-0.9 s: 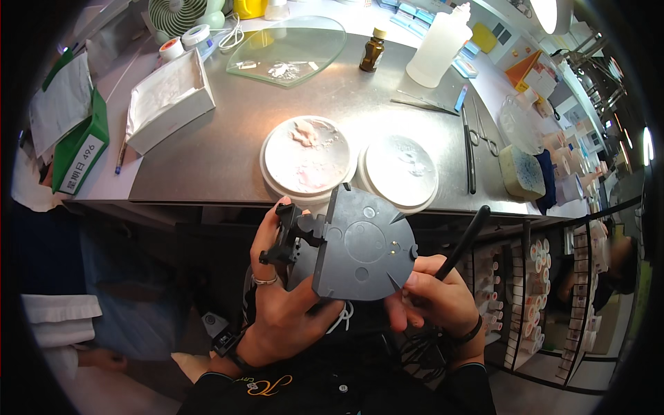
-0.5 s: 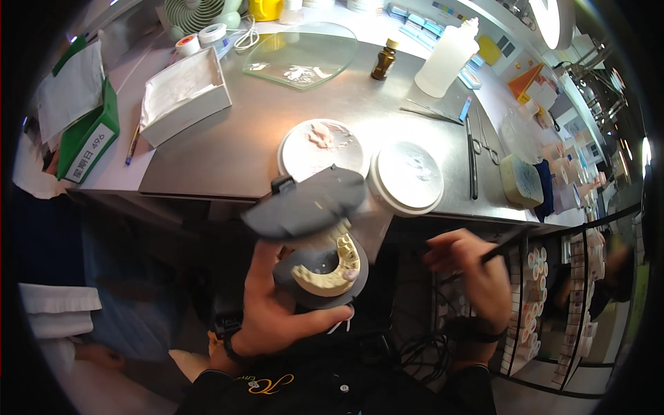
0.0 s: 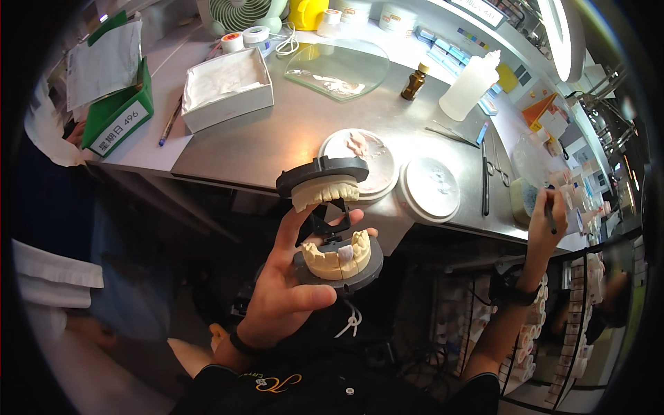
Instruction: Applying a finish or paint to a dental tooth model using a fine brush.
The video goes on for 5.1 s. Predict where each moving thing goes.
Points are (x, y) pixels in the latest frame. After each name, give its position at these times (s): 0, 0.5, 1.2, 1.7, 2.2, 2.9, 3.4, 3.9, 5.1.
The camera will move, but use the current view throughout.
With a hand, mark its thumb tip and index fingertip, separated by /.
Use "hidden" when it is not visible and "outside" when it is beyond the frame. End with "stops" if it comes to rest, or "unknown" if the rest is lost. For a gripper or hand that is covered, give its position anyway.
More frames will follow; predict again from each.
gray dental articulator with tooth model: (332, 226) (350, 244) (345, 245) (340, 244) (334, 242) (332, 241) (330, 240) stops
fine black-handled brush: (550, 209) (453, 296) (418, 313) (414, 309) (405, 308) (394, 309) (386, 307) (389, 300) (438, 287)
left hand: (336, 298)/(317, 186) (356, 297)/(345, 201) (351, 297)/(345, 218) (349, 297)/(338, 219) (350, 294)/(335, 216) unknown
right hand: (538, 187)/(540, 198) (440, 336)/(443, 290) (390, 310)/(413, 293) (392, 307)/(413, 294) (383, 305)/(404, 288) (369, 307)/(385, 293) (370, 311)/(384, 292) (372, 303)/(385, 289) (407, 297)/(428, 285)

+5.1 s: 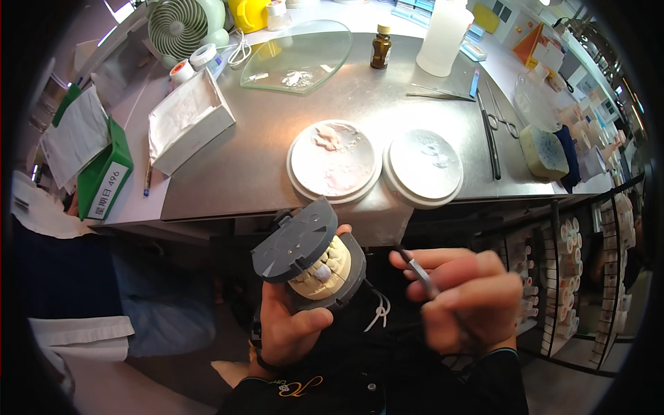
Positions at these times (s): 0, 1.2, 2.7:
gray dental articulator with tooth model: (309, 257) (369, 246) (284, 189)
fine black-handled brush: (440, 298) (491, 252) (579, 133)
left hand: (335, 318)/(302, 215) (372, 291)/(366, 256) (209, 211)/(265, 154)
right hand: (405, 312)/(427, 299) (440, 271)/(397, 277) (554, 120)/(555, 127)

